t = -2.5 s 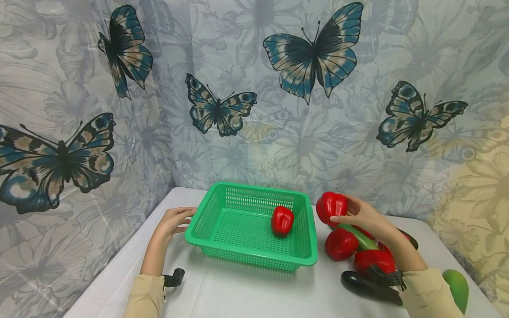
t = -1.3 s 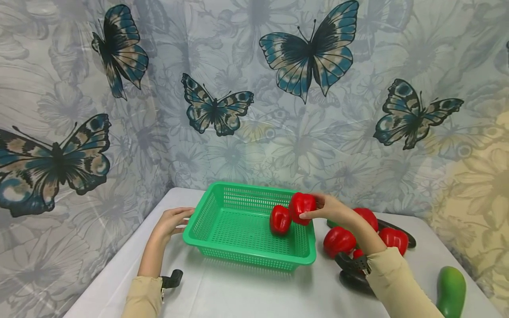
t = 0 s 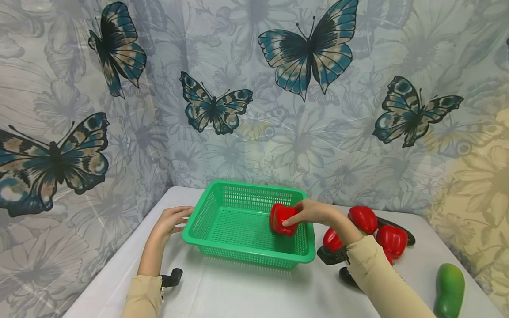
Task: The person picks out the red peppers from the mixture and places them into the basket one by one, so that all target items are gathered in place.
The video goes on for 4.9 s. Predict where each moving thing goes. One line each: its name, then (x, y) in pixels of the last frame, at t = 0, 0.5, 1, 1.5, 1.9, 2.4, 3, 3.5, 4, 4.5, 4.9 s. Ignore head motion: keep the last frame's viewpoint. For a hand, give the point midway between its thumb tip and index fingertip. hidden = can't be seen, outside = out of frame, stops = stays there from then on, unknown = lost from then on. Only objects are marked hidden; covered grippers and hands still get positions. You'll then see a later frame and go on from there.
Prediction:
red bell pepper: (286, 222) (284, 227) (281, 232) (280, 235) (278, 237) stops
right hand: (295, 220) (291, 228) (289, 233) (286, 235) (285, 236) (287, 239) (286, 242) (287, 244) (287, 244) (289, 241) (288, 229)

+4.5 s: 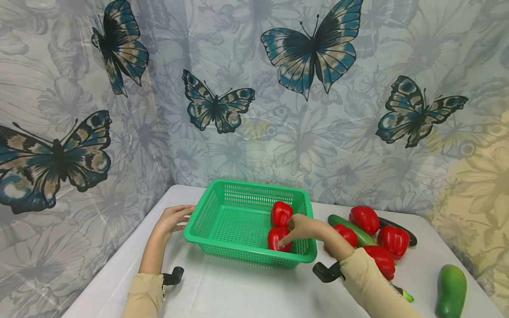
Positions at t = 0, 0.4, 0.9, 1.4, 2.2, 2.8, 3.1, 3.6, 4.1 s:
right hand: (291, 240) (290, 229) (293, 221) (301, 213) (323, 210) (344, 213) (355, 215) (373, 218) (388, 221)

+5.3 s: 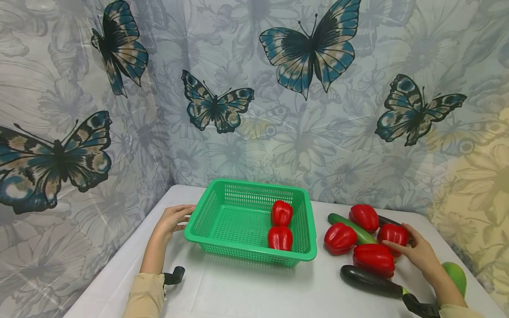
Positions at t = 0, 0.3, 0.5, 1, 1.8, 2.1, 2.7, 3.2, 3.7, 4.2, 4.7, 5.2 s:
red bell pepper: (393, 238) (393, 237) (393, 237) (395, 238) (392, 218) (378, 208) (348, 194) (326, 190) (305, 188) (289, 188) (278, 191) (272, 195)
right hand: (406, 231) (406, 232) (408, 233) (409, 235) (404, 216) (391, 205) (360, 192) (337, 186) (316, 184) (298, 184) (286, 188) (279, 191)

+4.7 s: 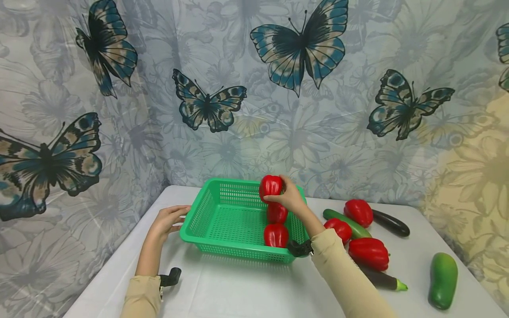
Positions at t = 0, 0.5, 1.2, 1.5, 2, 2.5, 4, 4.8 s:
red bell pepper: (271, 189) (265, 193) (260, 197) (260, 199) (259, 201) (259, 203) (259, 211) (258, 213)
right hand: (281, 185) (273, 188) (267, 193) (265, 196) (265, 197) (264, 200) (265, 206) (261, 202)

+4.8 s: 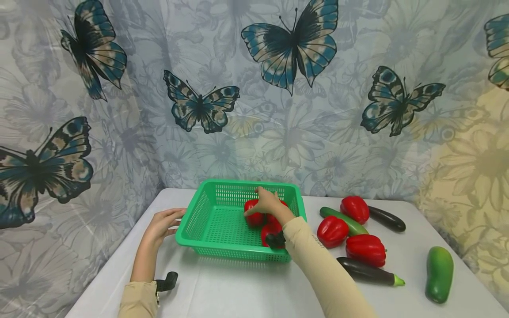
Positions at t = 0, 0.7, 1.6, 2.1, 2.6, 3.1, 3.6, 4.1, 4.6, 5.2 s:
red bell pepper: (332, 231) (332, 231) (332, 231) (332, 231) (332, 231) (332, 231) (330, 230) (329, 229) (330, 219) (323, 204)
right hand: (257, 202) (264, 194) (302, 191) (325, 202) (337, 216) (339, 225) (338, 228) (338, 227) (338, 217) (331, 200)

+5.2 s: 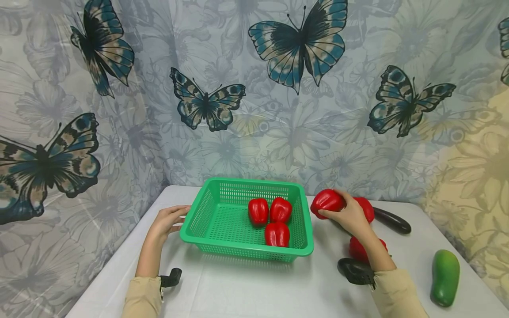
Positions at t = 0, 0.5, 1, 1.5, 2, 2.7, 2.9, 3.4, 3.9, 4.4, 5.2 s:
red bell pepper: (328, 204) (314, 197) (297, 194) (281, 196) (269, 205) (259, 217) (257, 220) (254, 222) (252, 225) (251, 229) (253, 234)
right hand: (336, 200) (322, 193) (304, 190) (288, 194) (274, 202) (263, 213) (261, 215) (258, 218) (256, 222) (256, 227) (258, 233)

